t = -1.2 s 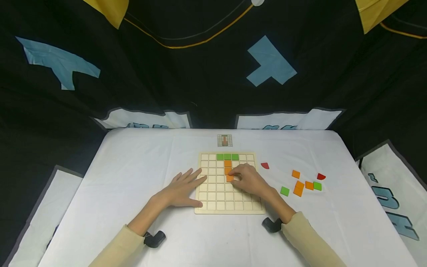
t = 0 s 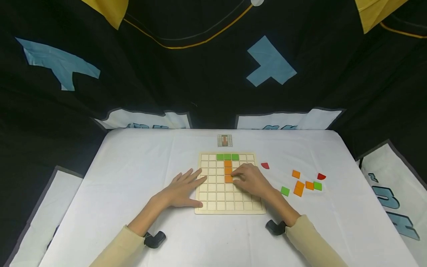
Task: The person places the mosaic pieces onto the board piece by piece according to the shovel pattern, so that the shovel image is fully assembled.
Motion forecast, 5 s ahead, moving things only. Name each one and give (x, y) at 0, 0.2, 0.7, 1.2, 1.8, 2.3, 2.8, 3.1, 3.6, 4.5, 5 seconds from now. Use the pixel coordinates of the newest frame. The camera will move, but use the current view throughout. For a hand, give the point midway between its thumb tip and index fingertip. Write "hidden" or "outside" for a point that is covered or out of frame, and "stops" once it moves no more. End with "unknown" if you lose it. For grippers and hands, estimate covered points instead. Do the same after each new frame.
orange square tile: (296, 174) (296, 174) (296, 174) (296, 174) (296, 174) (296, 174) (294, 173) (285, 170) (258, 173) (232, 185) (231, 186)
right hand: (227, 178) (236, 178) (268, 173) (288, 172) (290, 175) (290, 175) (288, 173) (280, 171) (253, 173) (227, 184) (225, 185)

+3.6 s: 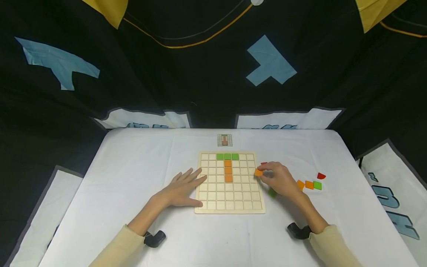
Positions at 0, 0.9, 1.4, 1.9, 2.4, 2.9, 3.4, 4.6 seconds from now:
orange square tile: (258, 173) (232, 185) (231, 186) stops
right hand: (253, 173) (227, 183) (225, 185) (224, 187) (235, 181) (267, 176) (295, 180) (299, 184)

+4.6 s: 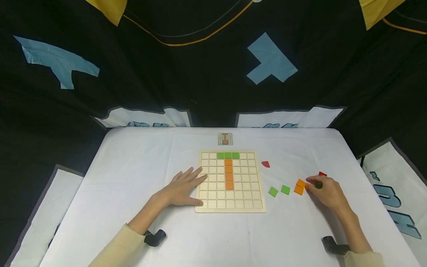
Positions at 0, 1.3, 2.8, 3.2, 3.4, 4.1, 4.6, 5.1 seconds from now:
orange square tile: (309, 184) (295, 178) (240, 179) stops
right hand: (300, 184) (287, 178) (232, 180) stops

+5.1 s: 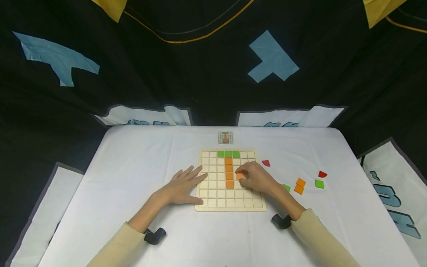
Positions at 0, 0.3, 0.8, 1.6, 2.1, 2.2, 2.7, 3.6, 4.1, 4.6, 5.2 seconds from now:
orange square tile: (240, 176) (240, 178) (238, 183) stops
orange square tile: (301, 182) (301, 182) (301, 182) (301, 182) (301, 182) (301, 182) (301, 182) (301, 182) (299, 180) (272, 174) (232, 179)
right hand: (233, 176) (232, 178) (231, 183) (240, 180) (281, 175) (288, 176) (295, 181) (295, 182) (292, 180) (266, 174) (228, 179)

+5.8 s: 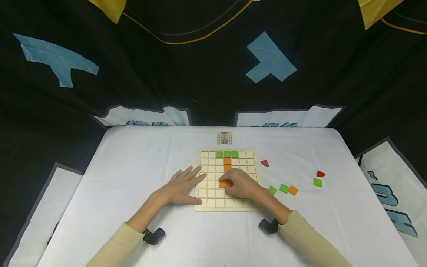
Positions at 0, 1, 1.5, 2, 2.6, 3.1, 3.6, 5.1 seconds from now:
orange square tile: (293, 191) (293, 191) (293, 191) (293, 191) (293, 191) (293, 189) (279, 184) (229, 192)
right hand: (218, 184) (215, 183) (221, 182) (255, 177) (284, 185) (286, 188) (271, 183) (222, 192)

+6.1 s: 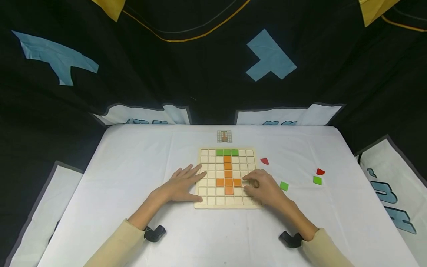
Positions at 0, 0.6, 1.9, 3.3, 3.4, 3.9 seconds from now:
green square tile: (284, 186) (284, 186) (269, 181) (238, 191) stops
right hand: (238, 184) (276, 184) (263, 181) (232, 191) stops

